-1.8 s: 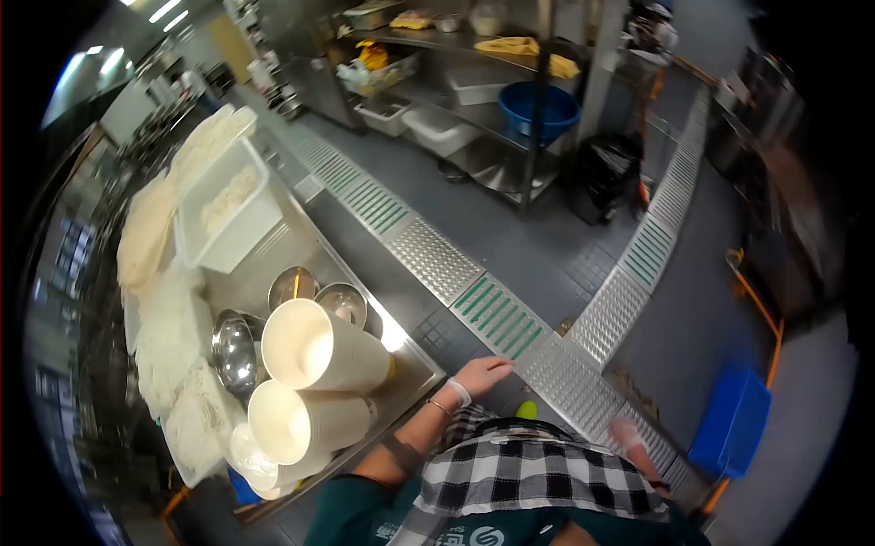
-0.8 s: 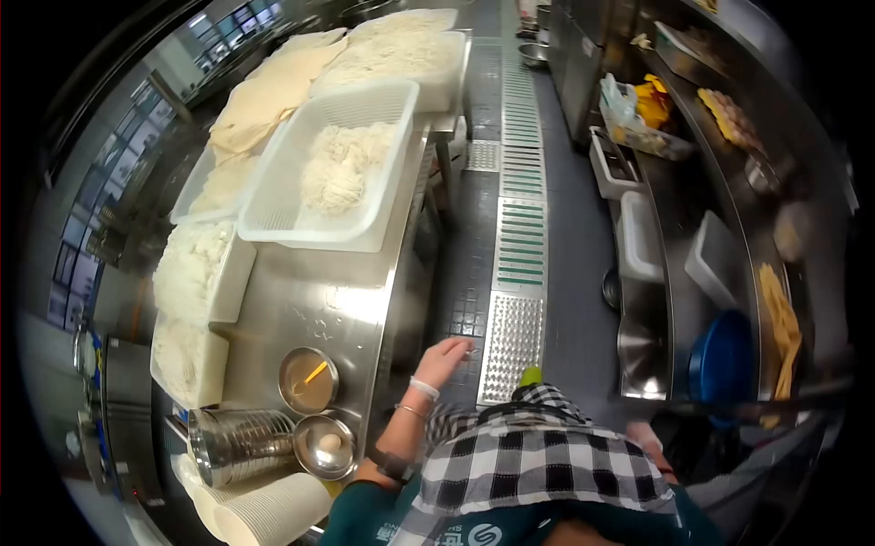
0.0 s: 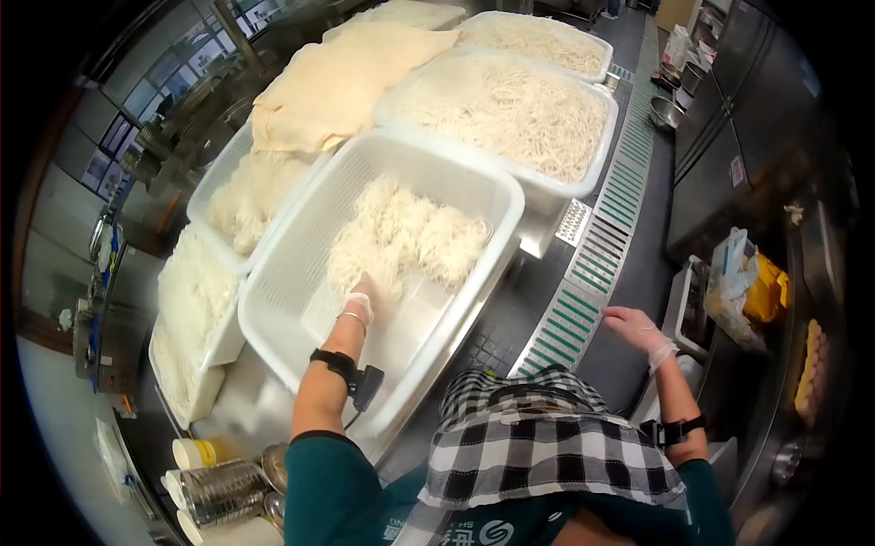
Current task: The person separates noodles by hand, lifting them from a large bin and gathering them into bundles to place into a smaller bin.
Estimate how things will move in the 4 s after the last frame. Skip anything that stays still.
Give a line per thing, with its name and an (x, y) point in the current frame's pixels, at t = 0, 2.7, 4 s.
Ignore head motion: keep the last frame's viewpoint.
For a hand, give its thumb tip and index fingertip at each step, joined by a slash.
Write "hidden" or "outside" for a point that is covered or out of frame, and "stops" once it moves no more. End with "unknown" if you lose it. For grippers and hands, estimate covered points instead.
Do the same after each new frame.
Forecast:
left hand: (372, 268)/(373, 274) outside outside
right hand: (609, 315)/(605, 307) (523, 17)/(507, 15) outside

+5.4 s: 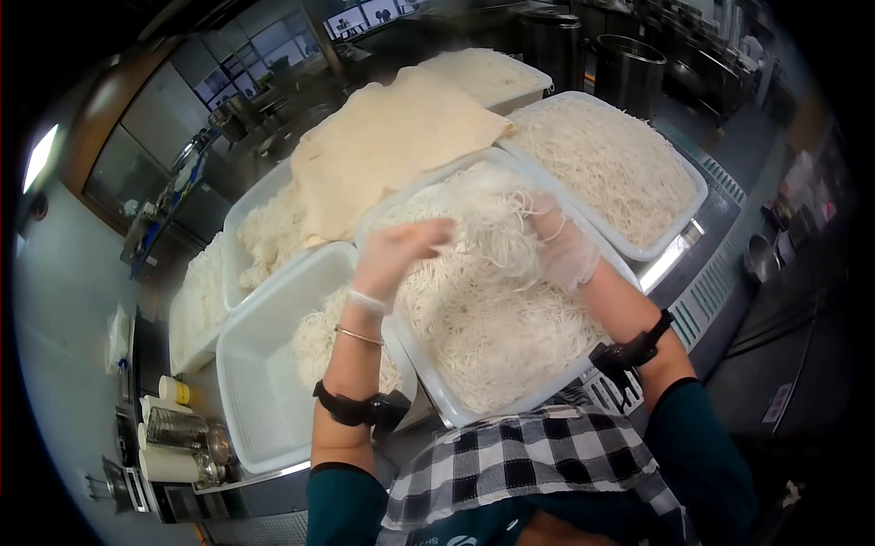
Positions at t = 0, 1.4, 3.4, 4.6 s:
bundle of white noodles: (492, 225) (391, 224) (367, 76) (256, 107)
left hand: (446, 231)/(441, 214) (401, 234)/(398, 216) unknown
right hand: (506, 203)/(494, 200) (474, 268)/(473, 267) (505, 258)/(495, 237) (559, 245)/(552, 232)

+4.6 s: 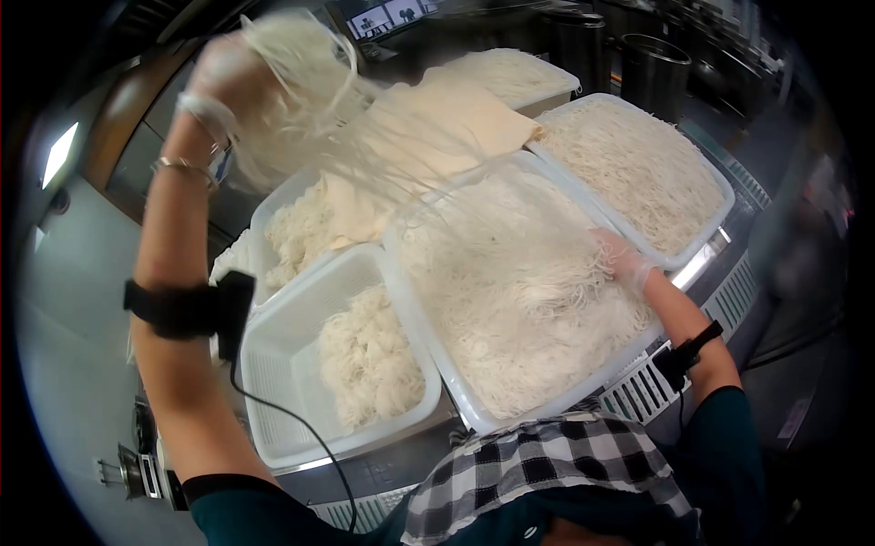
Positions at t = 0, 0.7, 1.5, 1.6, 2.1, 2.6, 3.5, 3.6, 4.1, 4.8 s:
bundle of white noodles: (294, 96) (414, 130) (459, 200) (407, 151) (427, 178) (433, 196) (443, 224) (469, 226) (369, 103) (282, 293)
left hand: (276, 40)/(294, 28) (385, 129)/(388, 116) (421, 195)/(437, 177) (402, 174)/(408, 151) (397, 183)/(407, 167) outside (455, 251)/(437, 214) (463, 256)/(438, 211) (378, 85)/(382, 59) (280, 309)/(291, 280)
right hand: (590, 246)/(583, 234) (466, 189)/(463, 174) (485, 188)/(472, 188) (504, 219)/(489, 245) (488, 215)/(481, 235) (388, 36)/(395, 57) (484, 237)/(466, 235) (494, 221)/(468, 218) (423, 180)/(403, 122) (500, 283)/(506, 285)

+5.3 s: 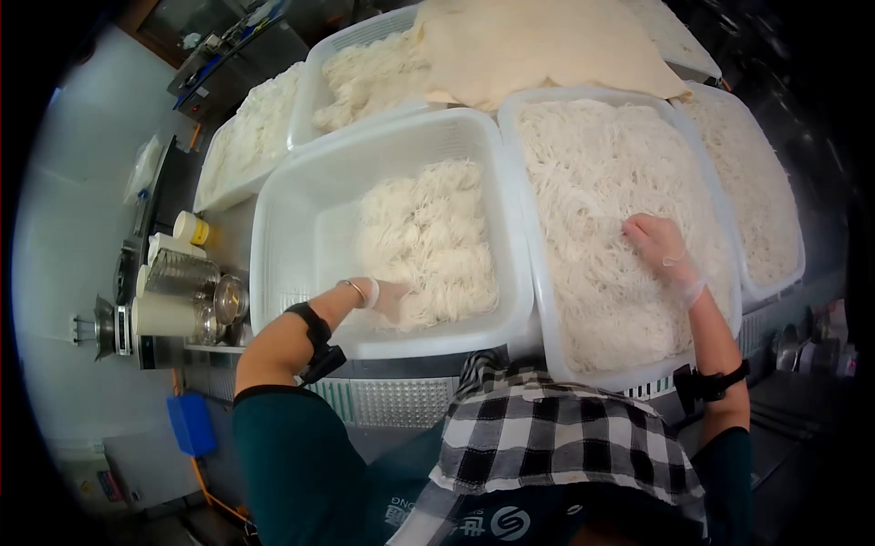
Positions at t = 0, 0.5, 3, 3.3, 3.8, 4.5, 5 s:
bundle of white noodles: hidden hidden (773, 107) (621, 107) hidden (716, 157) (511, 5)
left hand: (401, 316)/(401, 304) (444, 248)/(446, 240) unknown
right hand: (629, 225)/(629, 227) (677, 209)/(678, 178) unknown

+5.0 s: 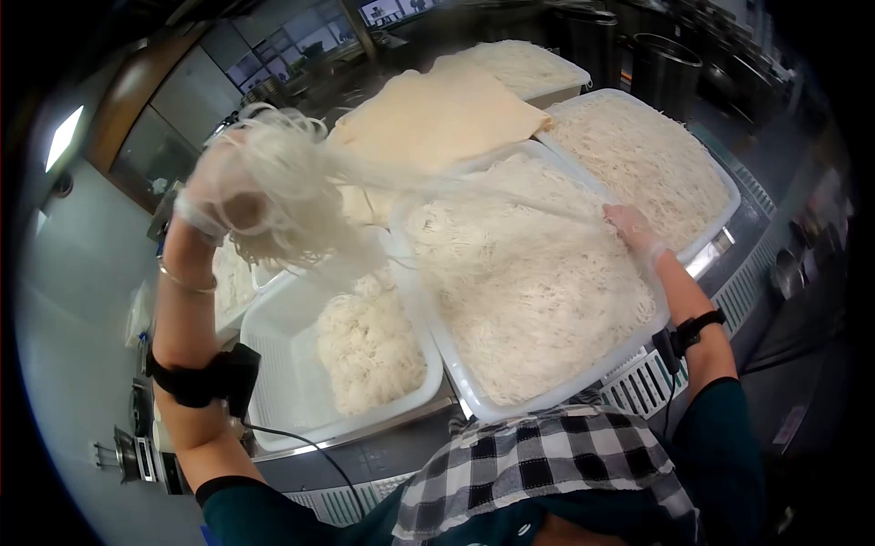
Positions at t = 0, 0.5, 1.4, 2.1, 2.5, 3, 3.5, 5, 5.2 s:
bundle of white noodles: (287, 184) (392, 164) (469, 297) (472, 233) (467, 190) (481, 266) (504, 274) (480, 257) (424, 219)
left hand: (297, 172)/(312, 147) (376, 156)/(377, 153) (456, 267)/(466, 255) (495, 274)/(491, 232) (440, 195)/(444, 186) (457, 250)/(464, 231) (456, 241)/(464, 224) (449, 235)/(450, 206) (396, 217)/(386, 195)
right hand: (600, 198)/(604, 210) (453, 232)/(450, 228) (481, 224)/(471, 233) (503, 221)/(475, 236) (517, 181)/(509, 169) (498, 195)/(497, 198) (473, 212)/(466, 203) (473, 170)/(473, 174) (502, 251)/(496, 245)

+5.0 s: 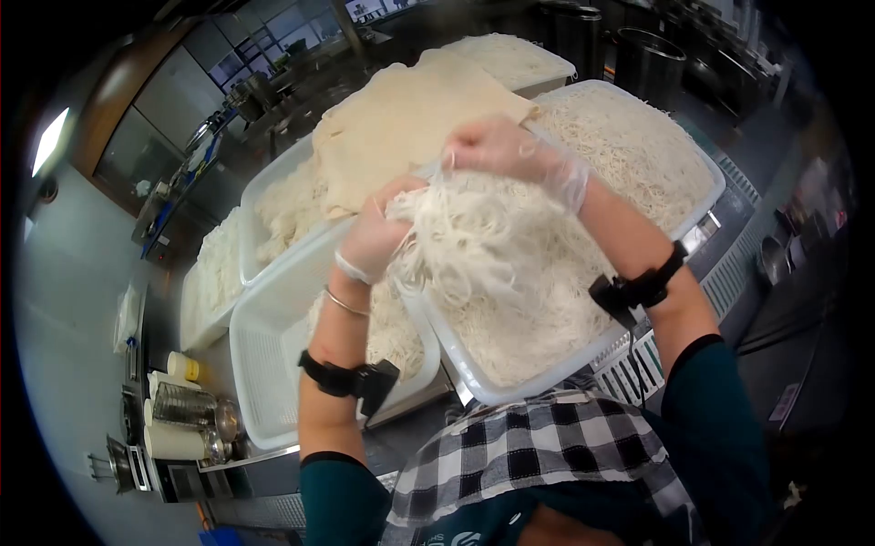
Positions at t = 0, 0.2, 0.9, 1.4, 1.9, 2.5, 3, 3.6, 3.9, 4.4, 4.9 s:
bundle of white noodles: (462, 243) (393, 208) (483, 206) (384, 186) (412, 334) (272, 284) (326, 289) (367, 274) (357, 284) stops
bundle of white noodles: hidden hidden hidden hidden hidden hidden hidden hidden hidden (520, 121) (483, 25)
left hand: (430, 221)/(430, 191) (375, 204)/(365, 182) (462, 245)/(450, 212) (349, 217)/(365, 174) (422, 309)/(437, 280) (307, 290)/(294, 271) (354, 299)/(354, 300) (378, 313)/(372, 317) (361, 323)/(349, 315) (558, 145)/(544, 102) unknown
right hand: (454, 155)/(454, 159) (485, 237)/(478, 230) (499, 166)/(456, 189) (436, 142)/(396, 115) (416, 244)/(419, 244) (460, 367)/(456, 360) (465, 364)/(449, 356) (510, 366)/(488, 353) (625, 235)/(632, 208) (549, 90)/(538, 69) (502, 164)/(494, 113)

